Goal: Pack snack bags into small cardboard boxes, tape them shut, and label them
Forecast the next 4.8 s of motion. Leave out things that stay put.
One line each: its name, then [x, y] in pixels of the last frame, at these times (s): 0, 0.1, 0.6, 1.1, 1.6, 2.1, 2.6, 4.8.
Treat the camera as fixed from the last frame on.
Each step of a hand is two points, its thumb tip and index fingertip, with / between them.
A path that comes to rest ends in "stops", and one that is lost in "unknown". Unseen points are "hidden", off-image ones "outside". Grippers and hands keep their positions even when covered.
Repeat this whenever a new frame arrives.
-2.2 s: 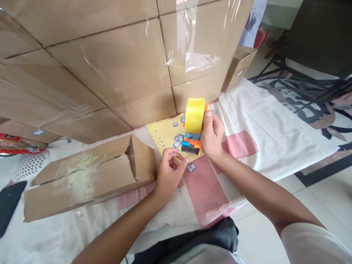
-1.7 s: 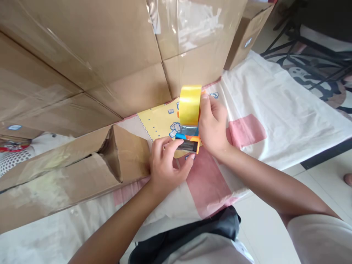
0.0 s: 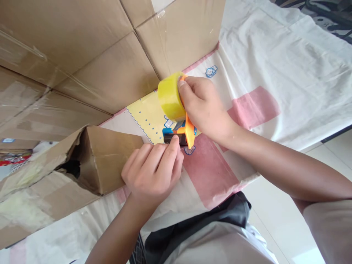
orange and blue tape dispenser with yellow roll: [177, 110] [177, 110] [177, 98] [175, 101] [184, 75] [176, 98] [195, 79] [225, 67]
strip of clear tape: hidden hidden hidden hidden hidden hidden [189, 136] [179, 144]
left hand: [176, 151]/[181, 140] [174, 150]/[179, 141] [170, 146]/[178, 137] [169, 146]/[174, 135] [181, 141]/[181, 146] [177, 137]/[179, 154] [189, 145]/[185, 166] [172, 154]/[186, 160]
right hand: [173, 77]/[187, 99] [175, 75]/[186, 99] [183, 66]/[192, 90] [178, 69]/[189, 94] [208, 47]/[197, 83] [188, 61]/[195, 95] [216, 36]/[218, 73] [250, 18]/[242, 48]

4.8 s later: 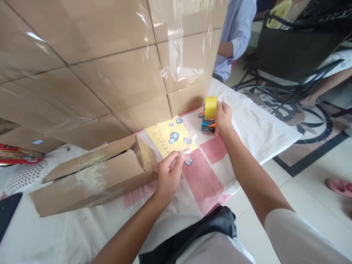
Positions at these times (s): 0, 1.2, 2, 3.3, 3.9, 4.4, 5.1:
small cardboard box with old tape marks: [98, 175] [98, 175] [98, 175] [105, 172] [103, 171] [98, 163] [98, 163]
strip of clear tape: [188, 146] [91, 168] [68, 179] [91, 161] stops
left hand: [183, 153]/[189, 161] [91, 178]/[102, 198] [74, 191]/[87, 217] [114, 181]/[110, 165] [112, 179]/[99, 163] [196, 175]/[195, 175] [185, 171]/[189, 171]
right hand: [218, 99]/[217, 108] [103, 150]/[109, 155] [73, 164]/[86, 171] [103, 153]/[111, 132] [168, 117]/[167, 121] [178, 135]/[174, 132] [173, 139]/[172, 139]

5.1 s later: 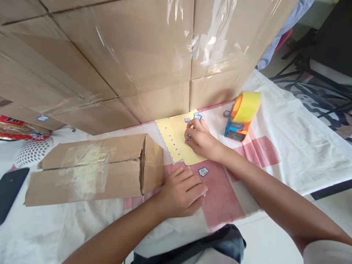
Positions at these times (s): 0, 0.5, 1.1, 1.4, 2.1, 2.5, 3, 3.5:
small blue-edged paper label: [189, 139] [181, 161] [180, 161] [180, 162] [181, 162] [184, 160] [174, 155] [149, 159]
left hand: [201, 189]/[205, 190] [181, 166]/[176, 159] [176, 165]/[176, 162] [175, 166]/[178, 163] [179, 166]/[178, 163] [181, 166]/[179, 164] [191, 196]/[179, 175] unknown
right hand: [188, 140]/[187, 141] [182, 155]/[178, 150] [197, 136]/[188, 127] [187, 149]/[193, 158] [192, 139]/[198, 146] [192, 137]/[191, 134] [179, 154]/[182, 159] [151, 158]/[154, 160]

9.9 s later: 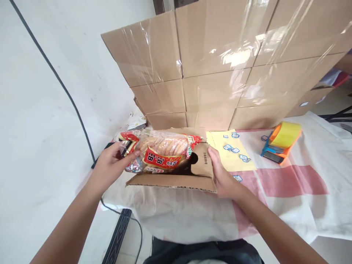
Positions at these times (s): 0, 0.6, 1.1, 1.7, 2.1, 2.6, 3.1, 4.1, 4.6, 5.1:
orange and blue tape dispenser with yellow roll: [281, 143] [281, 143] [281, 143] [281, 143] [281, 143] [281, 143] [281, 143] [276, 143] [220, 143] [223, 147]
small cardboard box with notched flaps: [175, 167] [183, 165] [181, 156] [180, 153] [179, 155] [179, 160] [183, 156] [161, 150] [168, 148] [163, 148]
red and clear snack bag: [162, 151] [166, 152] [179, 154] [184, 151] [194, 152] [176, 155] hidden hidden hidden hidden
left hand: [139, 154]/[130, 155] [149, 162]/[146, 156] [152, 161]/[155, 132] [158, 155]/[166, 156] [188, 159]/[199, 152] [137, 200]/[129, 152] [162, 161]/[167, 154] [161, 159]/[165, 149] [171, 155]/[172, 142] [215, 167]/[216, 179]
right hand: [200, 190]/[208, 149] [218, 176]/[220, 161] [226, 156]/[230, 156] [221, 161]/[226, 136] [219, 158]/[206, 142] [209, 154]/[208, 129] [217, 147]/[206, 133] [293, 133]/[284, 145] [232, 132]/[224, 144] [233, 139]/[229, 152]

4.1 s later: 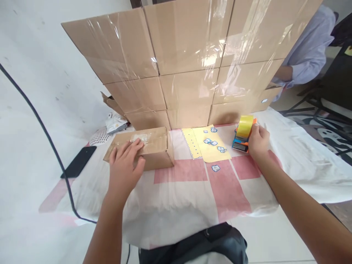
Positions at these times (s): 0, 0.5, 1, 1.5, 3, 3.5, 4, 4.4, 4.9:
orange and blue tape dispenser with yellow roll: [244, 133] [196, 135] [199, 139] [200, 140] [208, 138] [233, 125] [236, 131] [240, 136] [240, 136]
small cardboard box with notched flaps: [142, 148] [149, 146] [143, 145] stops
strip of clear tape: hidden hidden hidden hidden [201, 167] [199, 166] [192, 177] [173, 196] [161, 195]
left hand: [142, 157]/[146, 146] [151, 151]/[153, 138] [195, 159]/[197, 171] [195, 160]/[195, 170] [197, 176]/[195, 189] [195, 171]/[192, 182] [192, 178]/[194, 187] [175, 198]/[177, 206] [160, 210]/[164, 218]
right hand: [256, 124]/[250, 134] [206, 124]/[202, 137] [208, 131]/[206, 144] [210, 127]/[206, 140] [218, 121]/[213, 132] [240, 117]/[242, 122] unknown

